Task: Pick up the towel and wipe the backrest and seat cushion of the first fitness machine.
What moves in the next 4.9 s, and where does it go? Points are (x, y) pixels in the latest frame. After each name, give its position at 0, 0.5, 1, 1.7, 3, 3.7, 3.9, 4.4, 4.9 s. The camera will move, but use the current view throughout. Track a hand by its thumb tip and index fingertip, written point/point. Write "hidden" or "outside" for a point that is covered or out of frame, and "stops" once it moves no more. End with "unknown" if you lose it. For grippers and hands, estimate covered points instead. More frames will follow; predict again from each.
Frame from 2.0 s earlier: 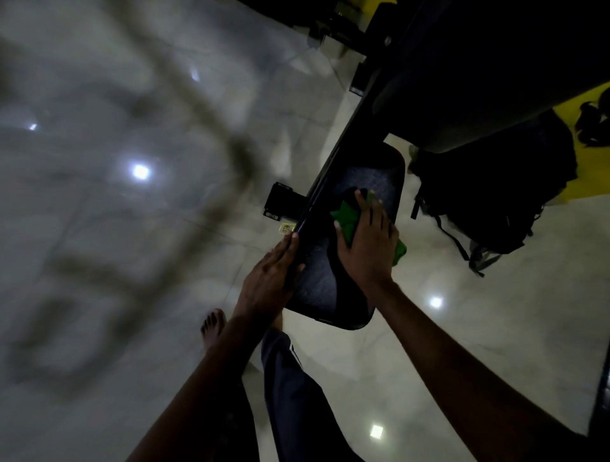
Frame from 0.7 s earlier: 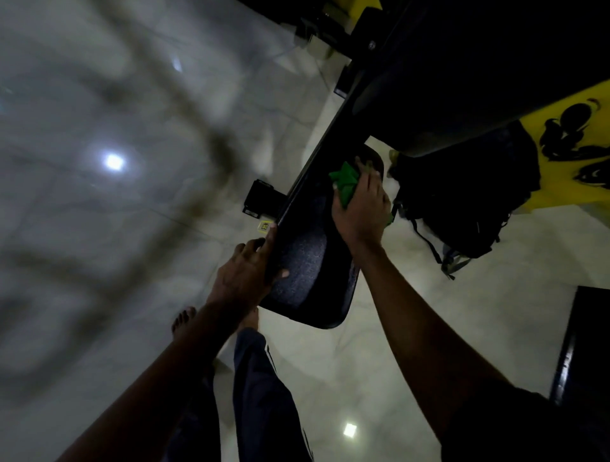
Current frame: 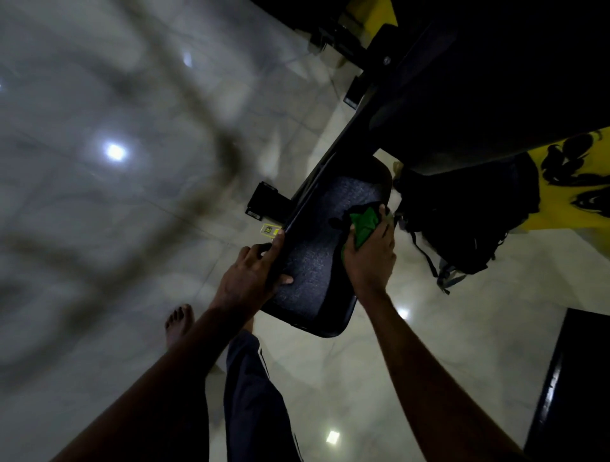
green and black towel: (365, 226) (347, 235) (310, 226) (318, 272) (331, 290) (268, 296) (301, 320) (347, 303) (304, 283)
left hand: (291, 278)/(279, 231) (281, 279)/(263, 244) (265, 288)/(254, 259) (264, 287)/(255, 258) (253, 288)/(253, 268) (198, 270)/(225, 277) (244, 271)/(246, 265) (261, 279)/(256, 264) (258, 286)/(252, 274)
right hand: (352, 226)/(386, 209) (331, 239)/(361, 212) (293, 223)/(314, 193) (301, 270)/(324, 238) (310, 294)/(342, 270) (258, 310)/(266, 268) (291, 327)/(313, 289) (334, 305)/(370, 293) (301, 298)/(312, 256)

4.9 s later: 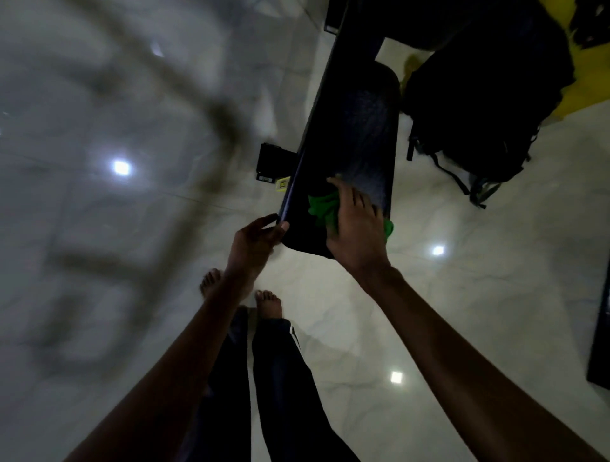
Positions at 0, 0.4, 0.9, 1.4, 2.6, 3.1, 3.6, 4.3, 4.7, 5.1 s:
green and black towel: (332, 211) (281, 199) (309, 145) (318, 123) (318, 94) (324, 91) (302, 149) (286, 226) (304, 258) (329, 262)
left hand: (287, 226)/(278, 219) (264, 251)/(272, 239) (258, 223)/(263, 221) (284, 196)/(285, 178) (278, 187)/(278, 164) (284, 188)/(282, 169) (261, 210)/(273, 200) (255, 203)/(262, 198) (296, 214)/(289, 186) (307, 228)/(317, 197)
right hand: (332, 227)/(332, 182) (267, 222)/(267, 188) (288, 172)/(280, 152) (295, 150)/(292, 130) (301, 110)/(309, 93) (306, 100)/(315, 84) (288, 166)/(292, 136) (284, 249)/(271, 212) (280, 270)/(307, 239) (329, 246)/(353, 261)

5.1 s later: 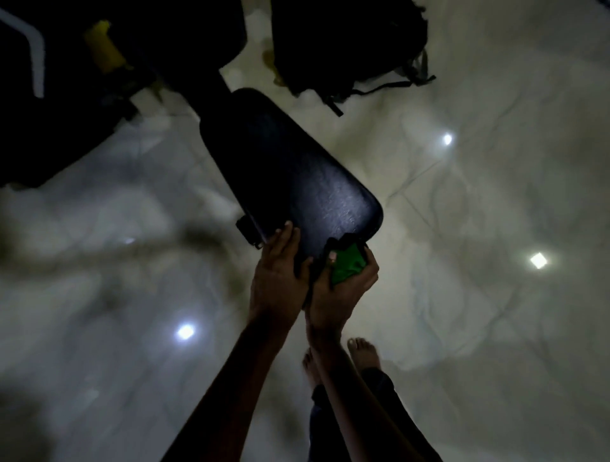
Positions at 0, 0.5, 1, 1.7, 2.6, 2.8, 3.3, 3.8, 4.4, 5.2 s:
green and black towel: (348, 263) (375, 239) (386, 220) (389, 198) (359, 169) (360, 168) (334, 147) (315, 131) (299, 113) (301, 117)
left hand: (306, 256)/(289, 227) (312, 234)/(281, 199) (338, 232)/(284, 201) (328, 196)/(276, 173) (323, 159)/(255, 136) (325, 158)/(254, 136) (295, 148)/(229, 119) (305, 137)/(229, 123) stops
right hand: (334, 251)/(364, 243) (371, 224)/(393, 223) (376, 199)/(388, 196) (372, 186)/(378, 183) (347, 166)/(347, 161) (344, 164)/(344, 161) (328, 149)/(325, 138) (307, 128)/(302, 119) (289, 111)/(285, 105) (291, 114)/(288, 109)

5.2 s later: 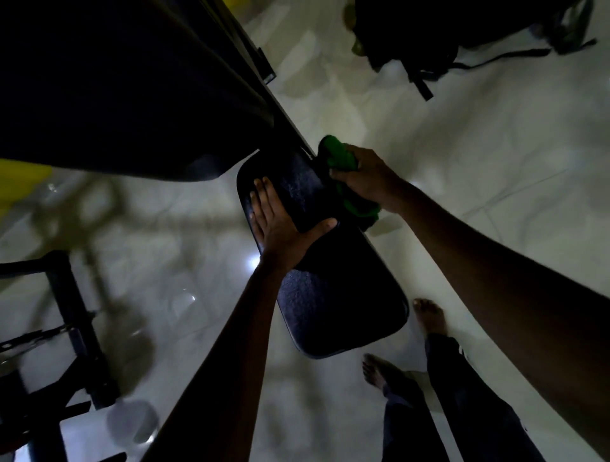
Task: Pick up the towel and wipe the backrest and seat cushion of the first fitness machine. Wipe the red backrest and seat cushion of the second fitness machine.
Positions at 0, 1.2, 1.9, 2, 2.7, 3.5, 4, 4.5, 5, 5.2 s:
green and black towel: (343, 177) outside hidden hidden hidden outside outside outside outside outside
left hand: (334, 218)/(263, 181) outside unknown
right hand: (330, 179)/(332, 162) outside unknown

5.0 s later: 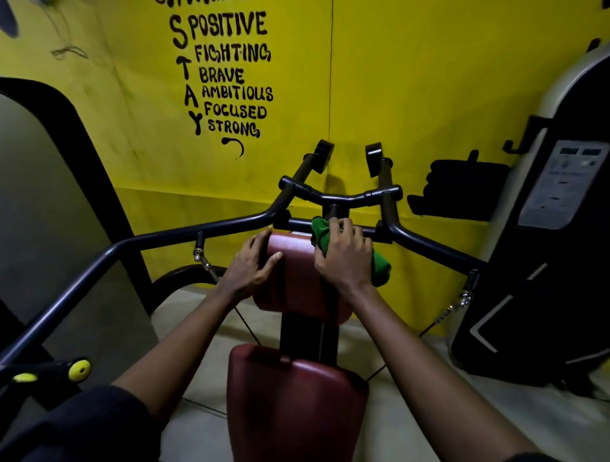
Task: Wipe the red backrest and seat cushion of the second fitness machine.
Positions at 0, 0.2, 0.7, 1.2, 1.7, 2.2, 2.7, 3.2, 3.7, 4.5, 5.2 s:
green and black towel: (341, 248) (342, 249) (333, 263) (320, 257) (294, 250) (292, 254) (279, 252) (279, 270) (284, 292) (315, 319) (311, 311)
left hand: (280, 254)/(272, 226) (278, 253)/(271, 228) (270, 252)/(270, 229) (259, 270)/(263, 249) (259, 281)/(266, 264) (258, 285)/(266, 271) (258, 347)/(268, 339) (248, 365)/(258, 341) (251, 367)/(259, 340) (241, 329)/(249, 320) (264, 280)/(265, 263)
right hand: (318, 252)/(336, 226) (318, 252)/(335, 227) (320, 276)/(329, 238) (304, 262)/(322, 235) (275, 266)/(281, 229) (277, 268)/(284, 229) (263, 279)/(258, 242) (258, 293)/(253, 268) (261, 305)/(252, 288) (293, 338)/(290, 297) (309, 310)/(335, 277)

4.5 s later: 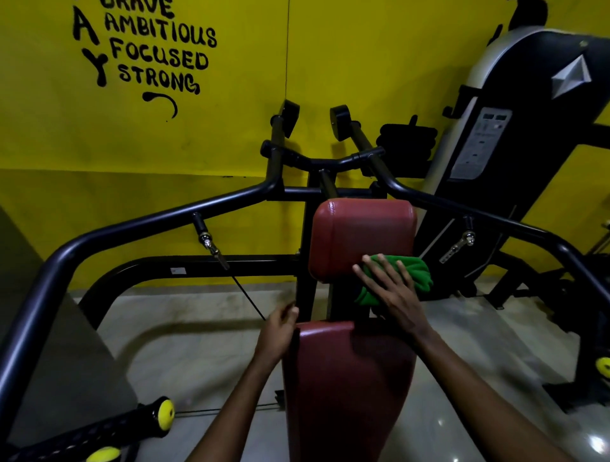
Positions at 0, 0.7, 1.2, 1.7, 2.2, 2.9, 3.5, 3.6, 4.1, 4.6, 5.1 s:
green and black towel: (393, 278) (386, 271) (414, 254) (408, 224) (379, 204) (406, 279) (390, 304) (393, 312) (365, 334) (395, 337) (384, 337)
left hand: (298, 309)/(297, 299) (330, 251)/(312, 235) (331, 251)/(310, 212) (330, 252)/(311, 213) (331, 250)/(312, 212) (330, 251)/(310, 231) (299, 299)/(301, 291) (296, 324)/(296, 315) (297, 342)/(291, 325) stops
right hand: (366, 302)/(360, 264) (380, 272)/(410, 235) (413, 241)/(424, 241) (399, 217)/(412, 205) (363, 226)/(356, 190) (409, 265)/(416, 264) (388, 294)/(392, 298) (388, 308)/(406, 302) (344, 345)/(355, 316) (388, 337)/(402, 318) (377, 341)/(388, 316)

